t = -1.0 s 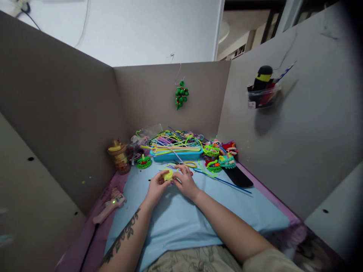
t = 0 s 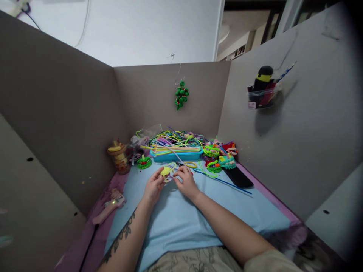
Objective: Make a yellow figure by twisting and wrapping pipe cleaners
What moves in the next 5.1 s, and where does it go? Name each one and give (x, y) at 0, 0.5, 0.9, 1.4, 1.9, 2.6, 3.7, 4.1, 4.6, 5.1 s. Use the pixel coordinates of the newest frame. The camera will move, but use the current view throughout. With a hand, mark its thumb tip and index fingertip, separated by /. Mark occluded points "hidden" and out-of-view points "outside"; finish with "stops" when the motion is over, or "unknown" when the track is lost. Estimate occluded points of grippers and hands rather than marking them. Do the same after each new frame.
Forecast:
yellow pipe cleaner figure: (167, 172) (170, 173) (170, 174) (172, 169) (168, 169) (170, 170) (170, 170) (168, 170) (168, 173) (171, 182)
left hand: (165, 176)/(163, 168) (169, 176)/(167, 170) (168, 176)/(167, 171) (174, 181)/(169, 173) (171, 179)/(167, 171) (172, 182)/(169, 175) (172, 181)/(165, 175) (170, 180)/(164, 176) (171, 185)/(167, 177) (169, 180)/(167, 171)
right hand: (175, 177)/(173, 176) (174, 177)/(172, 178) (174, 177)/(172, 179) (180, 171)/(178, 172) (174, 176)/(172, 175) (173, 177)/(171, 178) (174, 179)/(172, 179) (176, 176)/(173, 175) (176, 176)/(175, 171) (176, 179)/(175, 178)

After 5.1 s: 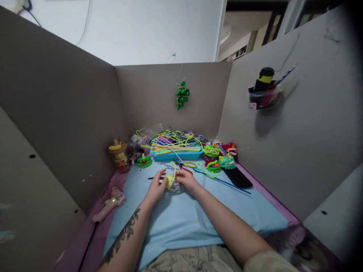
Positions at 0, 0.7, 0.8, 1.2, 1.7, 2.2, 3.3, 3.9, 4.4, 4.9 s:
yellow pipe cleaner figure: (171, 181) (168, 182) (168, 182) (168, 183) (169, 178) (167, 175) (168, 178) (166, 177) stops
left hand: (169, 179)/(167, 171) (170, 182)/(167, 177) (171, 183)/(167, 177) (172, 184)/(168, 179) (168, 178)/(163, 171) (169, 178)/(164, 170) (173, 183)/(169, 172) (172, 182)/(167, 171) stops
right hand: (176, 179)/(175, 178) (175, 181)/(171, 181) (175, 181)/(171, 181) (176, 180)/(172, 182) (174, 178)/(173, 179) (173, 179)/(172, 180) (174, 174)/(175, 176) (174, 176)/(173, 176) (176, 174)/(176, 173) (174, 177)/(168, 174)

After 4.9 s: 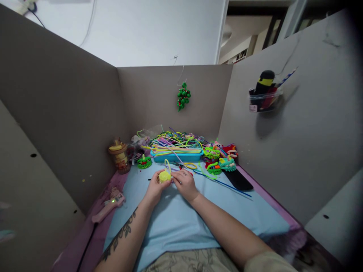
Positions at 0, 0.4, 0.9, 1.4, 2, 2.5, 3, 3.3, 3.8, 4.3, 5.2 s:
yellow pipe cleaner figure: (165, 177) (166, 177) (167, 180) (170, 182) (172, 186) (167, 182) (169, 183) (168, 181) (162, 175) (170, 183) (169, 177)
left hand: (171, 181)/(165, 171) (171, 182)/(166, 172) (172, 186)/(168, 174) (173, 190)/(172, 176) (174, 195)/(175, 180) (172, 188)/(170, 175) (172, 191)/(172, 175) (172, 188)/(171, 174) (166, 180)/(162, 168) (173, 192)/(172, 177) (168, 181)/(164, 168)
right hand: (174, 178)/(169, 175) (174, 179)/(169, 176) (174, 181)/(171, 180) (183, 174)/(177, 169) (186, 168)/(183, 166) (184, 169)/(184, 169) (182, 170)/(183, 170) (174, 181)/(177, 181) (172, 181)/(174, 179) (179, 173)/(178, 171) (172, 183)/(173, 183)

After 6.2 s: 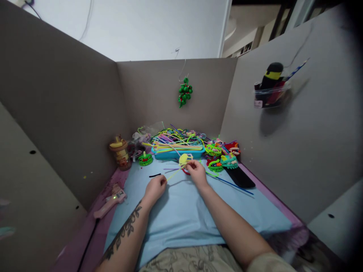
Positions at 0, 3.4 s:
yellow pipe cleaner figure: (184, 160) (160, 168)
left hand: (165, 183)/(166, 184) (161, 174)/(157, 164)

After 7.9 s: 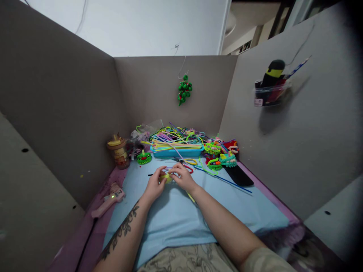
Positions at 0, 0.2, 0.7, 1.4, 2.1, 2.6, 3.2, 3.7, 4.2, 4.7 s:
left hand: (166, 179)/(167, 168) (168, 180)/(168, 169) (167, 180)/(167, 169) (170, 179)/(167, 167) (170, 180)/(166, 166) (164, 173)/(157, 161) (167, 175)/(166, 171) (164, 172)/(162, 177) (165, 172)/(162, 177) (159, 169)/(156, 173)
right hand: (171, 175)/(168, 173) (171, 175)/(167, 174) (170, 179)/(167, 179) (169, 181)/(169, 181) (169, 177)/(170, 178) (174, 168)/(173, 165) (167, 175)/(169, 177) (168, 175)/(169, 177) (169, 174)/(171, 175) (173, 170)/(175, 166)

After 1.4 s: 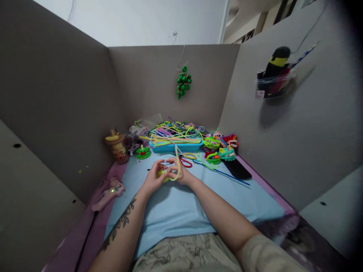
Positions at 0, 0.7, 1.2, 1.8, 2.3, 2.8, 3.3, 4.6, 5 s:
yellow pipe cleaner figure: (163, 175) (163, 172) (162, 169) (166, 170) (166, 170) (167, 172) (161, 168) (163, 170) (166, 167)
left hand: (169, 173)/(166, 161) (169, 174)/(165, 161) (162, 167)/(156, 155) (166, 169)/(165, 165) (163, 167)/(161, 171) (164, 166)/(160, 171) (158, 163)/(155, 168) (160, 164)/(158, 167) (162, 165)/(159, 167)
right hand: (167, 175)/(168, 175) (168, 171)/(169, 172) (173, 163)/(171, 159) (166, 170)/(167, 171) (167, 169)/(168, 171) (168, 169)/(170, 170) (171, 164)/(173, 161) (168, 173)/(168, 161) (166, 173)/(167, 161)

